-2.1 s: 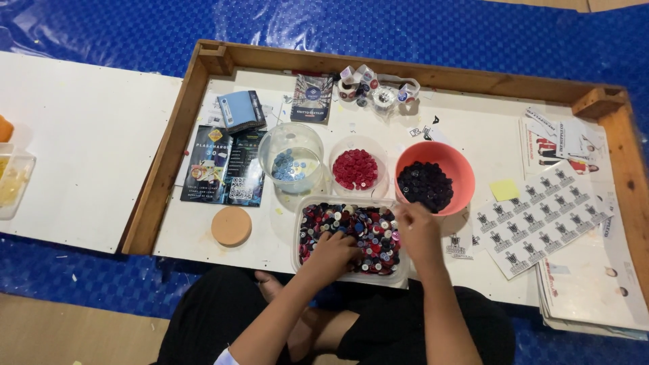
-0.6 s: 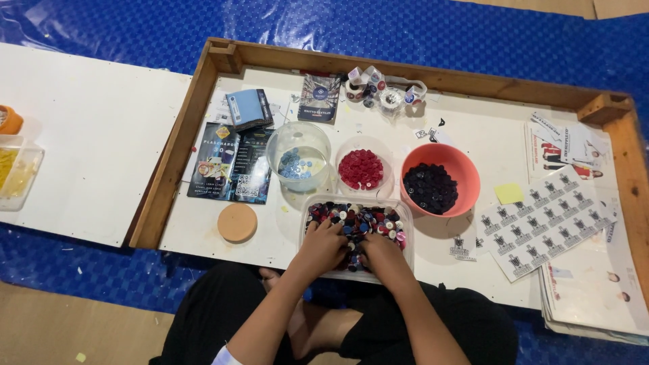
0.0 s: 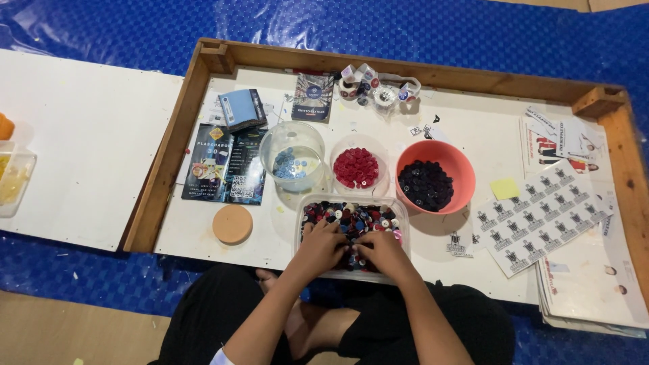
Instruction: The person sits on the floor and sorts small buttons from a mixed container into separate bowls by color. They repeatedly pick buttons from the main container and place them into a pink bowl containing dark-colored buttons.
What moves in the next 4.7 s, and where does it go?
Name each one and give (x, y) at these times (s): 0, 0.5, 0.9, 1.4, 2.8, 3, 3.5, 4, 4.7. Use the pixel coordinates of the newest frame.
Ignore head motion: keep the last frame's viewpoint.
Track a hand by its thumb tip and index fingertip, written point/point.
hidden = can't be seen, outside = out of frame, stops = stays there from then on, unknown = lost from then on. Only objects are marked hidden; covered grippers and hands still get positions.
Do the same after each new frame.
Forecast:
small dark button: (354, 242) (391, 214) (453, 193) hidden hidden hidden hidden hidden hidden
left hand: (345, 250)/(343, 246) (343, 247)/(342, 242) (340, 246)/(338, 242) (334, 236)/(342, 230) (337, 259)/(337, 230) (335, 258)/(335, 228) (345, 237)/(345, 217) (334, 242)/(328, 222) (350, 247)/(348, 224)
right hand: (355, 249)/(352, 246) (387, 220)/(387, 215) (457, 199)/(455, 188) (371, 257)/(368, 254) (383, 263)/(379, 227) (381, 255)/(377, 226) (370, 237)/(361, 212) (369, 249)/(387, 205) (377, 236)/(370, 225)

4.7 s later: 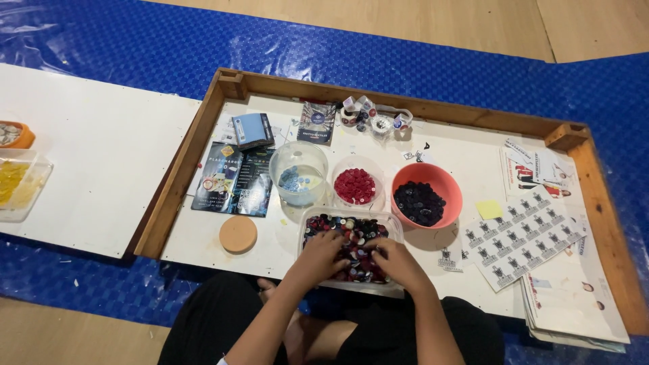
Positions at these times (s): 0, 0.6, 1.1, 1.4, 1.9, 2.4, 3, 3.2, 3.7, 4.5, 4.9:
small dark button: hidden hidden hidden hidden hidden hidden (377, 231) (381, 232) (379, 232) (361, 236) (435, 207)
left hand: (346, 263)/(344, 242) (347, 246)/(331, 224) (349, 263)/(345, 257) (339, 280)/(342, 266) (335, 266)/(336, 240) (336, 256)/(337, 242) (344, 244)/(346, 233) (342, 243)/(344, 235) (346, 241)/(347, 233) (358, 238)/(360, 234) (337, 260)/(335, 245)
right hand: (372, 252)/(365, 243) (354, 242)/(362, 222) (366, 264)/(359, 251) (368, 275)/(364, 270) (350, 249)/(348, 242) (350, 250)/(350, 244) (378, 235)/(378, 230) (383, 232)/(382, 228) (381, 230)/(380, 226) (364, 238)/(364, 231) (436, 220)/(436, 205)

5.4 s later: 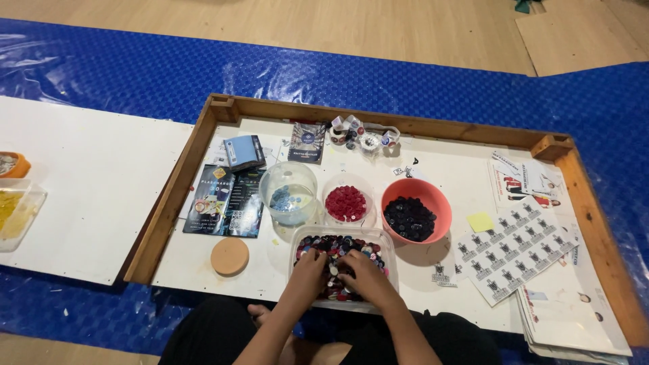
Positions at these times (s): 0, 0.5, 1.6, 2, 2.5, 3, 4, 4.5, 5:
small dark button: hidden hidden hidden hidden hidden (353, 262) (351, 258) (403, 225) hidden
left hand: (322, 273)/(326, 263) (326, 267)/(331, 260) (331, 258)/(334, 252) (331, 259)/(333, 255) (332, 262)/(334, 258) (334, 265)/(338, 261) (351, 265)/(350, 255) (357, 286)/(353, 263) (334, 267)/(334, 264)
right hand: (339, 276)/(338, 265) (352, 268)/(355, 265) (346, 263)/(343, 255) (356, 253)/(353, 252) (344, 273)/(345, 270) (354, 268)/(354, 262) (351, 260)/(351, 254) (401, 238)/(402, 224) (346, 273)/(351, 272)

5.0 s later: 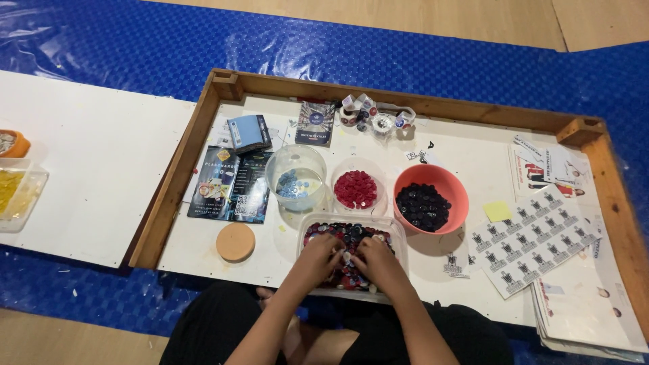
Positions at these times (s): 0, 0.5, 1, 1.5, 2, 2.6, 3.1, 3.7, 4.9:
small red button: hidden hidden hidden (355, 232) (353, 237) (348, 236) (349, 236) (363, 189) hidden
left hand: (341, 253)/(342, 249) (340, 251)/(335, 238) (335, 236)/(338, 239) (347, 247)/(347, 239) (351, 250)/(353, 239) (347, 241)/(353, 229) (349, 243)/(347, 239) (342, 262)/(337, 249) (328, 249)/(328, 242)
right hand: (354, 259)/(359, 258) (342, 245)/(345, 243) (351, 240)/(359, 247) (355, 233)/(355, 234) (356, 239)/(354, 233) (361, 234)/(351, 228) (355, 242)/(349, 229) (372, 193)/(366, 185) (367, 261)/(369, 253)

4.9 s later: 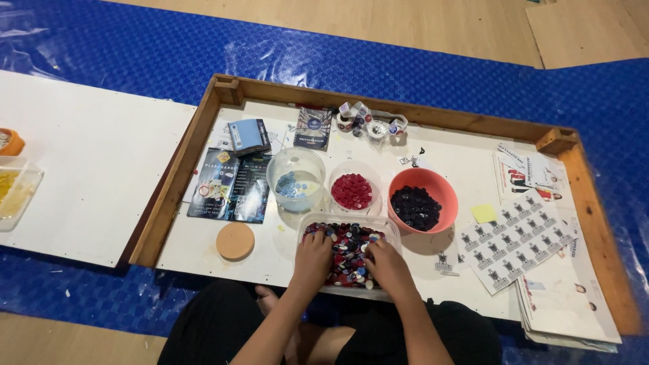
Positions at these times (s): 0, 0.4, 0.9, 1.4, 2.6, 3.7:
left hand: (327, 251)/(327, 244) (344, 257)/(341, 255) (352, 268)/(349, 259) (352, 262)/(346, 260) (345, 264)/(343, 240) (350, 270)/(346, 266)
right hand: (365, 263)/(367, 256) (354, 253)/(355, 243) (411, 227)/(410, 226) (363, 254)/(364, 242) (379, 243)/(378, 240) (357, 255)/(358, 248)

